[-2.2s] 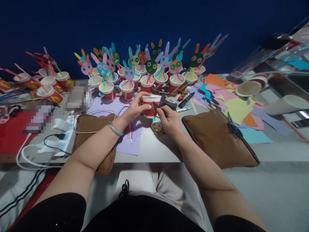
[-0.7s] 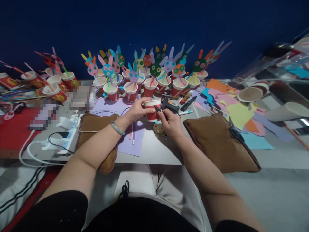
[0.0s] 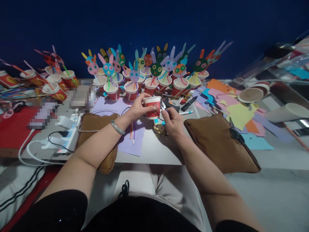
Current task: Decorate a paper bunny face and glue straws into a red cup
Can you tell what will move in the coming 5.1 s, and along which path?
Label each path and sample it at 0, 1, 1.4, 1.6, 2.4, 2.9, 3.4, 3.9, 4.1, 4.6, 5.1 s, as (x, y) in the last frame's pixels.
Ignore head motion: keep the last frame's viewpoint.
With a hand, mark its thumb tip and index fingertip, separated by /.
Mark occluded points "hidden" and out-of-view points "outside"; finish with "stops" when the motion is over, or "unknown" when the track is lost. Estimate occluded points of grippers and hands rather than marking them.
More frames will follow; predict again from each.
slim dark pointed craft tool: (164, 108) (159, 109) (159, 109) (158, 110) (159, 109) (157, 111) (157, 110) (157, 111) (160, 110) (158, 110) (158, 110)
left hand: (158, 108)/(151, 99) (156, 111)/(154, 103) (152, 107)/(155, 101) (151, 107)/(154, 105) (151, 106)/(152, 107) (152, 107)/(149, 108) (154, 108)/(149, 107) (153, 106)/(152, 102) stops

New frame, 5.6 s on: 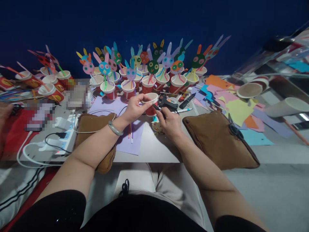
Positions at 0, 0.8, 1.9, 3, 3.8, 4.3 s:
left hand: (154, 102)/(151, 102) (152, 105)/(151, 107) (152, 106)/(152, 108) (155, 105)/(148, 88) stops

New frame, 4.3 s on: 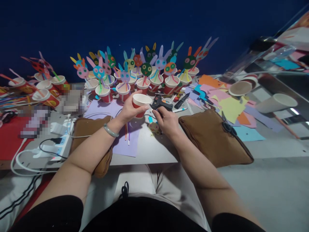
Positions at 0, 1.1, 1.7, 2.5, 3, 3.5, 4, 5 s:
red paper cup: (141, 104) (142, 106) (141, 106) (146, 110) (151, 106) (151, 104) (150, 104) (153, 109)
slim dark pointed craft tool: (154, 108) (154, 109) (153, 110) (166, 105) (163, 107) (168, 106) (165, 110) (168, 115)
left hand: (148, 107)/(143, 91) (149, 108)/(144, 92) (149, 108)/(145, 92) (146, 100)/(151, 101) (152, 108)/(149, 101) (153, 114)/(148, 97) (154, 116)/(150, 96) (152, 120)/(153, 101)
right hand: (152, 110)/(157, 116) (152, 111)/(157, 118) (153, 109)/(157, 119) (161, 103)/(161, 107) (153, 108)/(158, 113) (160, 107)/(161, 106) (158, 111)/(159, 111) (161, 116)/(161, 114)

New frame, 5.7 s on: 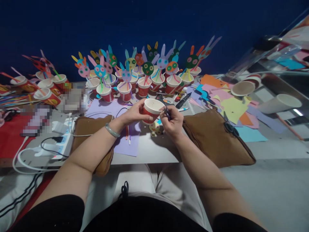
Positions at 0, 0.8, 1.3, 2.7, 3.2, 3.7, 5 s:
red paper cup: (153, 110) (146, 103) (146, 103) (147, 104) (148, 104) hidden (144, 100)
slim dark pointed craft tool: (168, 113) (155, 109) (155, 109) (155, 109) (155, 109) (152, 109) (152, 109)
left hand: (154, 120)/(155, 103) (151, 108)/(144, 95) (152, 109)/(145, 96) (152, 111)/(146, 97) (147, 102)/(148, 97) unknown
right hand: (161, 113)/(161, 111) (153, 112)/(156, 117) (153, 112)/(156, 117) (153, 111)/(156, 116) (154, 111)/(155, 116) (152, 113)/(153, 117) (151, 111)/(156, 119)

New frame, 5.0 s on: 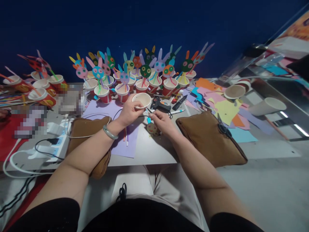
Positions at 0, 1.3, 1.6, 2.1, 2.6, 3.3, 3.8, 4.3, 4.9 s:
left hand: (145, 109)/(143, 109) (144, 110)/(142, 111) (144, 110)/(143, 111) (143, 109)/(143, 110) (143, 110)/(143, 110) (143, 110)/(143, 110) (143, 110)/(144, 108) (143, 110)/(143, 105) (146, 107)/(136, 88)

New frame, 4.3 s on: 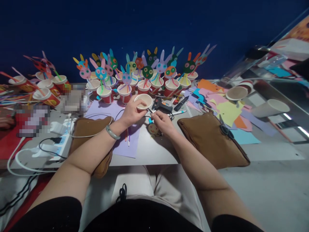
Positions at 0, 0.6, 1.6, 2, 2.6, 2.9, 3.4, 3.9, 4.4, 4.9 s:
left hand: (144, 110)/(145, 105) (148, 108)/(138, 89) (146, 110)/(142, 92) (145, 109)/(142, 92) (145, 110)/(142, 92) (145, 110)/(142, 92) (145, 110)/(142, 93) (145, 110)/(143, 92) (145, 110)/(146, 107) (145, 111)/(146, 108)

